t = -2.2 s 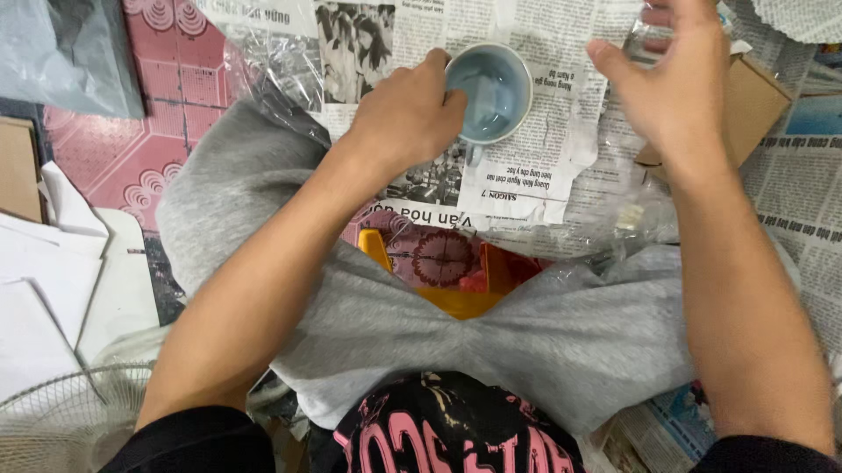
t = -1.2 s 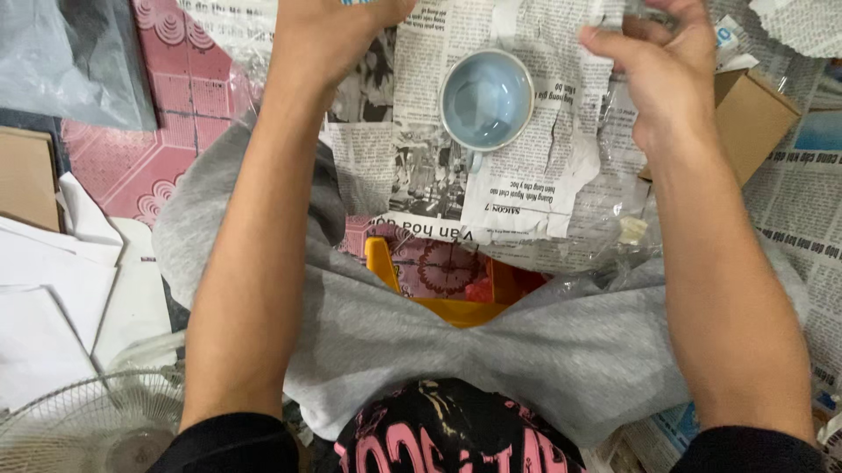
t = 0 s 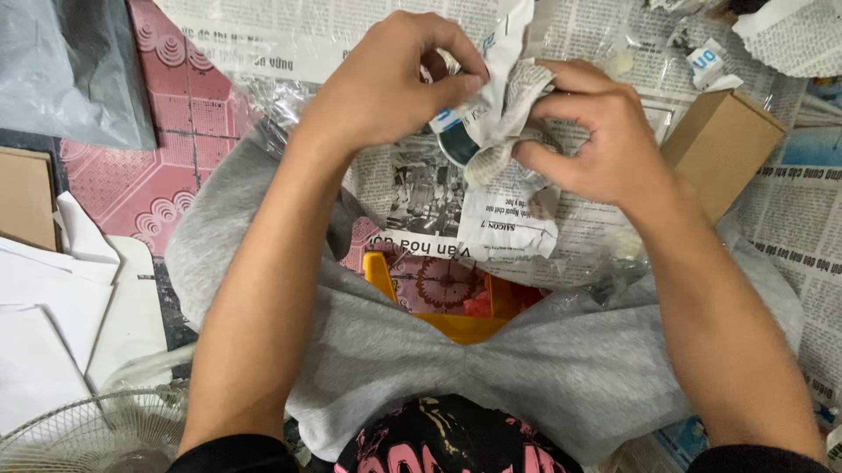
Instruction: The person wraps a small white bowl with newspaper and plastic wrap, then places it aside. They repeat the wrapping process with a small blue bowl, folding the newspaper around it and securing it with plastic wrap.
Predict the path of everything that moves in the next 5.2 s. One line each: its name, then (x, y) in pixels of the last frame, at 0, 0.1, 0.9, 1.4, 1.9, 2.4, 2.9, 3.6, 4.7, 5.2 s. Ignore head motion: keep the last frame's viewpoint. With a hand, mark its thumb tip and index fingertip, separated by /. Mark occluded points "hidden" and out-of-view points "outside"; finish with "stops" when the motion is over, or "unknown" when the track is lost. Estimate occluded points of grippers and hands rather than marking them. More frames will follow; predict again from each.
newspaper sheet with blue headline: (489, 131) (489, 129) (482, 147) (477, 161) (489, 162) (500, 145) (516, 139) (520, 137) (504, 149) (500, 156)
left hand: (474, 92)/(473, 67) (471, 90)/(465, 28) (453, 79)/(495, 77) (480, 100)/(506, 79) (460, 109)/(478, 81) (455, 88)/(509, 43) (452, 77)/(513, 29) (478, 122)/(525, 19) (481, 74)/(504, 44) (466, 81)/(508, 23)
right hand: (532, 145)/(525, 121) (528, 135)/(523, 119) (507, 110)/(522, 79) (505, 112)/(518, 59) (515, 115)/(511, 86) (496, 128)/(536, 30) (522, 134)/(521, 80) (544, 83)/(550, 49) (516, 92)/(507, 39) (509, 96)/(524, 11)

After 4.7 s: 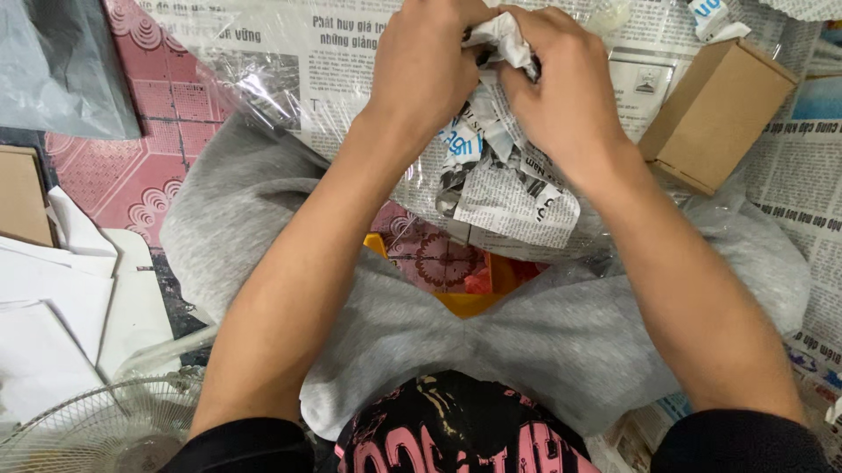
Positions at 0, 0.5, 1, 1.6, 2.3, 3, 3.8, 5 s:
newspaper sheet with blue headline: (500, 131) (496, 139) (508, 140) (521, 140) (526, 134) (528, 128) (514, 91) (514, 87)
left hand: (472, 51)/(495, 16) (457, 60)/outside unknown
right hand: (510, 69)/(498, 11) (503, 74)/outside (517, 60)/(518, 21) (524, 66)/(528, 44) (520, 77)/(537, 35) (528, 73)/(529, 51) (531, 75)/(528, 60) (528, 143)/(550, 47)

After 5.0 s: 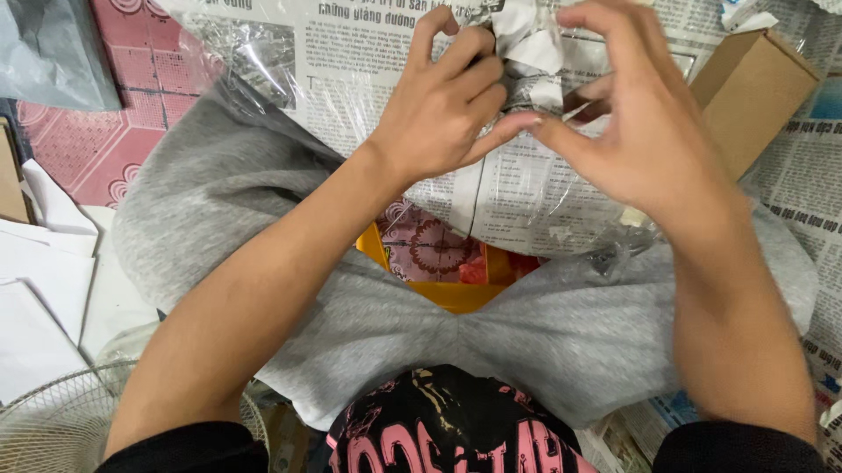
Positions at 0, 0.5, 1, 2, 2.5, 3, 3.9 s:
newspaper sheet with blue headline: (524, 63) (522, 62) (548, 115) (575, 112) (574, 119) (624, 43) (592, 82)
left hand: (524, 121)/(481, 107) (535, 70)/(509, 64) (550, 67)/(534, 82) (530, 19)/(563, 61) (606, 47)/(565, 96) outside/(563, 1) outside/(552, 74)
right hand: (536, 125)/(565, 18) (514, 131)/(517, 89) (567, 114)/(563, 112) (681, 25)/(615, 44) (637, 46)/(616, 101) outside (697, 16)/outside

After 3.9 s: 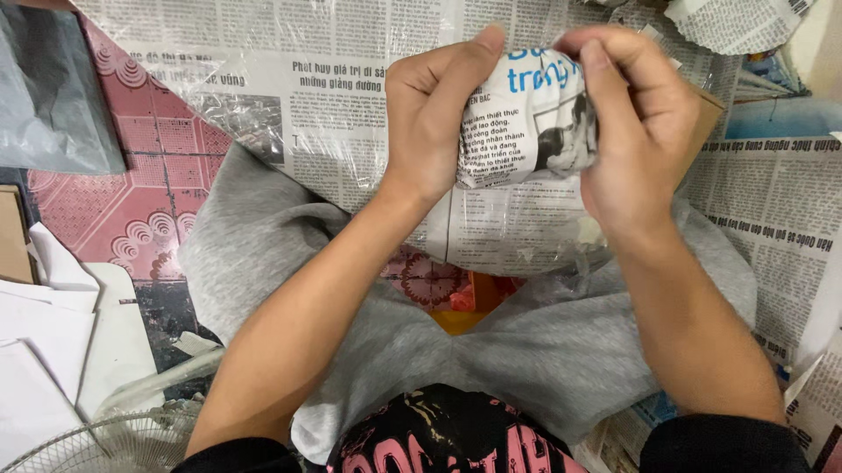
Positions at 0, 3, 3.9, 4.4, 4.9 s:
creased torn newspaper sheet: hidden outside (456, 108) (451, 129) (450, 131)
left hand: (487, 49)/(498, 111) outside (373, 75)/(336, 20) unknown
right hand: (597, 64)/(571, 47) (456, 47)/(448, 56) (476, 190)/(489, 119) (493, 153)/(533, 78) (484, 164)/(512, 142)

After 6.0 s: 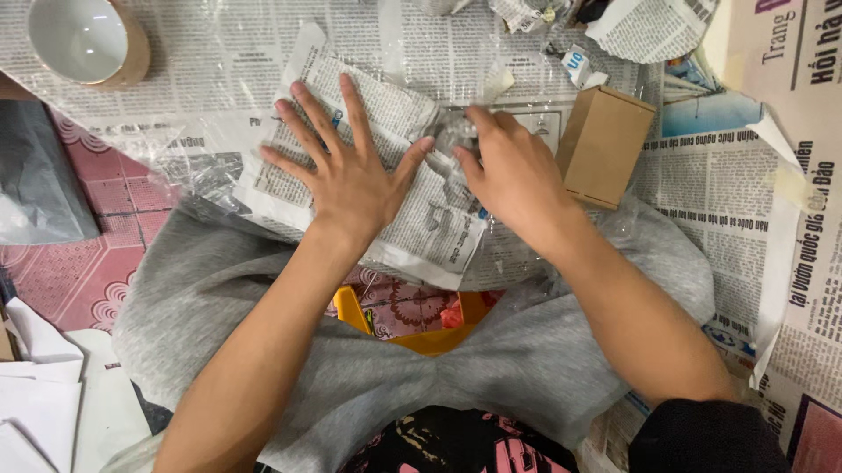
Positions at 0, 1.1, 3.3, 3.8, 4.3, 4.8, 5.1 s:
creased torn newspaper sheet: (375, 177) (344, 174) (330, 151) stops
left hand: (430, 144)/(338, 77) (418, 130)/(332, 57) (433, 134)/(372, 62) (431, 136)/(377, 62) (429, 135)/(372, 59) (425, 144)/(364, 58) (411, 136)/(361, 24)
right hand: (458, 150)/(473, 105) (440, 171)/(441, 146) unknown

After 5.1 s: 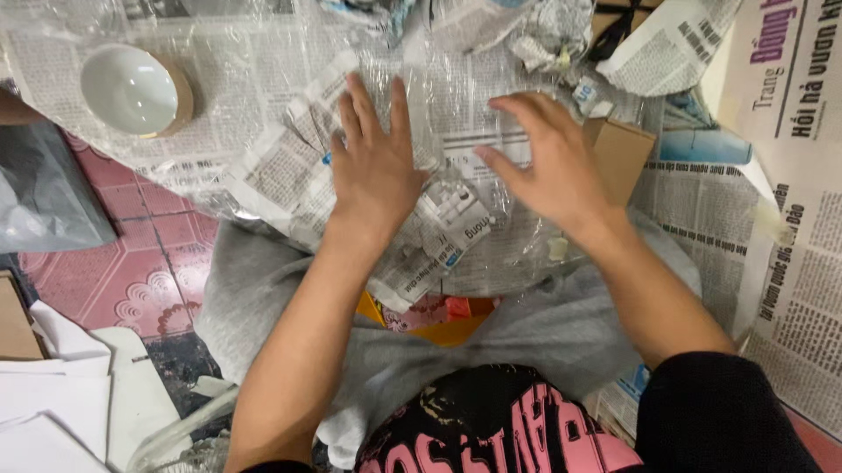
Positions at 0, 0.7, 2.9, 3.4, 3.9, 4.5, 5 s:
creased torn newspaper sheet: (362, 184) (400, 186) (402, 209) (432, 230) (430, 229) (429, 229) (424, 235)
small clear glass: hidden hidden hidden (466, 256) (439, 255) stops
left hand: (432, 174)/(391, 74) (370, 150)/(353, 88) (375, 170)/(367, 153) (398, 194)/(407, 170) unknown
right hand: (483, 150)/(499, 105) (470, 190)/(464, 171) unknown

